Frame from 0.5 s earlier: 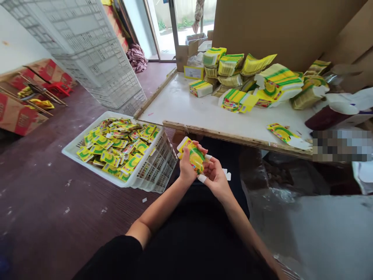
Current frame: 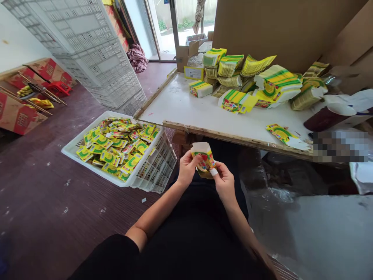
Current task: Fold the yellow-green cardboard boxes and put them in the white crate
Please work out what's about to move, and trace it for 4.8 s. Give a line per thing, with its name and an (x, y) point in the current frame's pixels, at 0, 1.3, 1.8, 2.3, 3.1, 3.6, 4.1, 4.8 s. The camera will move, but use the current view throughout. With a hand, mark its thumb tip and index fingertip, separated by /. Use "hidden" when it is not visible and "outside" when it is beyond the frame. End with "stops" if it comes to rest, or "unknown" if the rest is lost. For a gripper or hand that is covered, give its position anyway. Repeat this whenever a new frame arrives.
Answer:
yellow-green cardboard box: (203, 159) (206, 168) (201, 166) (204, 168) hidden hidden hidden hidden
yellow-green cardboard box: hidden hidden hidden hidden (203, 165) (200, 162) (193, 161) (205, 158)
left hand: (200, 156)/(202, 153) (205, 179)/(207, 158) (200, 174)/(200, 161) (202, 177)/(201, 163) (189, 162)/(184, 151) (198, 166)/(193, 152) (180, 147)/(193, 150) (197, 155)/(201, 155)
right hand: (208, 168)/(208, 163) (204, 172)/(203, 158) (207, 172)/(201, 162) (204, 175)/(208, 154) (215, 177)/(211, 165) (207, 175)/(209, 159) (193, 177)/(200, 162) (206, 168)/(209, 163)

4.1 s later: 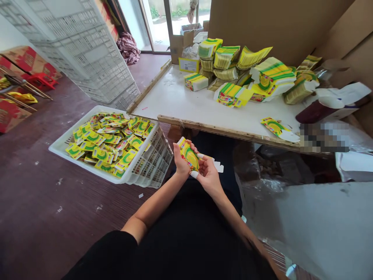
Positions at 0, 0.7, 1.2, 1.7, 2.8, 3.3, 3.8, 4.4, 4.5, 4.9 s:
yellow-green cardboard box: (189, 156) (201, 152) (201, 154) (201, 158) (199, 161) (200, 161) hidden hidden hidden hidden
yellow-green cardboard box: hidden hidden hidden hidden hidden hidden (199, 159) (198, 159) (198, 160) (191, 152)
left hand: (175, 141)/(189, 144) (193, 149)/(197, 150) (197, 150)/(198, 150) (202, 173)/(200, 149) (199, 170)/(200, 157) (195, 166)/(195, 153) (176, 148)/(167, 137) (188, 158)/(184, 147) (188, 158)/(185, 148) (189, 146)/(194, 145)
right hand: (189, 171)/(196, 157) (202, 162)/(205, 157) (205, 162)/(208, 163) (207, 164)/(202, 162) (204, 166)/(202, 154) (203, 168)/(206, 151) (212, 171)/(205, 160) (210, 170)/(204, 159) (209, 170)/(204, 158) (194, 168)/(201, 152)

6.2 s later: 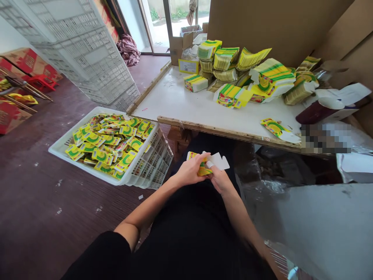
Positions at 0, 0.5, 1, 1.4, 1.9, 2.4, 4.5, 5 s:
yellow-green cardboard box: (203, 166) (202, 164) (199, 163) (166, 137) hidden hidden hidden hidden
yellow-green cardboard box: hidden hidden hidden (199, 160) (196, 160) (195, 153) hidden hidden
left hand: (206, 176)/(208, 155) (198, 172)/(203, 153) (198, 172)/(200, 158) (172, 151)/(159, 135) (183, 155)/(177, 142) (195, 156)/(191, 146) unknown
right hand: (206, 160)/(202, 153) (205, 166)/(201, 154) (203, 170)/(199, 164) (206, 167)/(210, 152) (207, 170)/(202, 160) (198, 169)/(205, 155) unknown

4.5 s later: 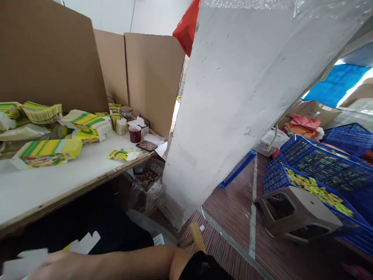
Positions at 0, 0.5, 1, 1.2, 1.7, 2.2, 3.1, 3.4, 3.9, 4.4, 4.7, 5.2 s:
yellow-green cardboard box: (79, 246) (79, 246) (66, 255) (60, 259) (45, 270) (31, 261) outside outside (49, 278) outside outside outside

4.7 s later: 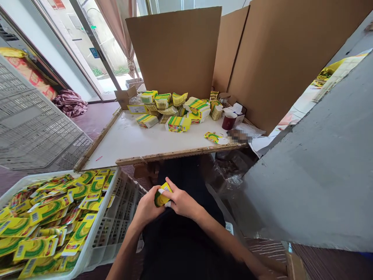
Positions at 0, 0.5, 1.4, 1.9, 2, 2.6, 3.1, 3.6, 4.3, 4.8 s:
left hand: (162, 204)/(163, 190) (157, 204)/(159, 189) (165, 223)/(171, 192) outside outside (153, 222)/(162, 207) (106, 207)/(94, 202) (108, 204)/(101, 206) (107, 205)/(108, 204) (105, 202)/(105, 205)
right hand: (168, 205)/(157, 192) (162, 207)/(164, 175) (181, 191)/(177, 191) (183, 190)/(179, 191) (183, 190)/(179, 191) (180, 188)/(176, 189) (187, 156)/(185, 156) (188, 151)/(188, 153) (219, 140)/(217, 139) (211, 141)/(210, 135)

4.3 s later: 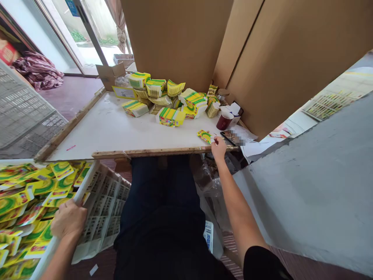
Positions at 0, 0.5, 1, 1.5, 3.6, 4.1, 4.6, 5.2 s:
flat yellow-green box blank: (207, 137) (203, 134) (203, 134) (202, 135) (193, 136) stops
left hand: (78, 204)/(79, 202) (76, 200)/(76, 202) (74, 203)/(76, 200) (76, 201)/(74, 201) (79, 213)/(80, 200) (82, 197)/(74, 203) stops
right hand: (212, 141)/(210, 139) (204, 140)/(204, 134) (204, 140)/(203, 135) (204, 141)/(204, 138) (209, 140)/(205, 138) (201, 141)/(200, 137) (201, 138)/(202, 136) (201, 138)/(202, 135)

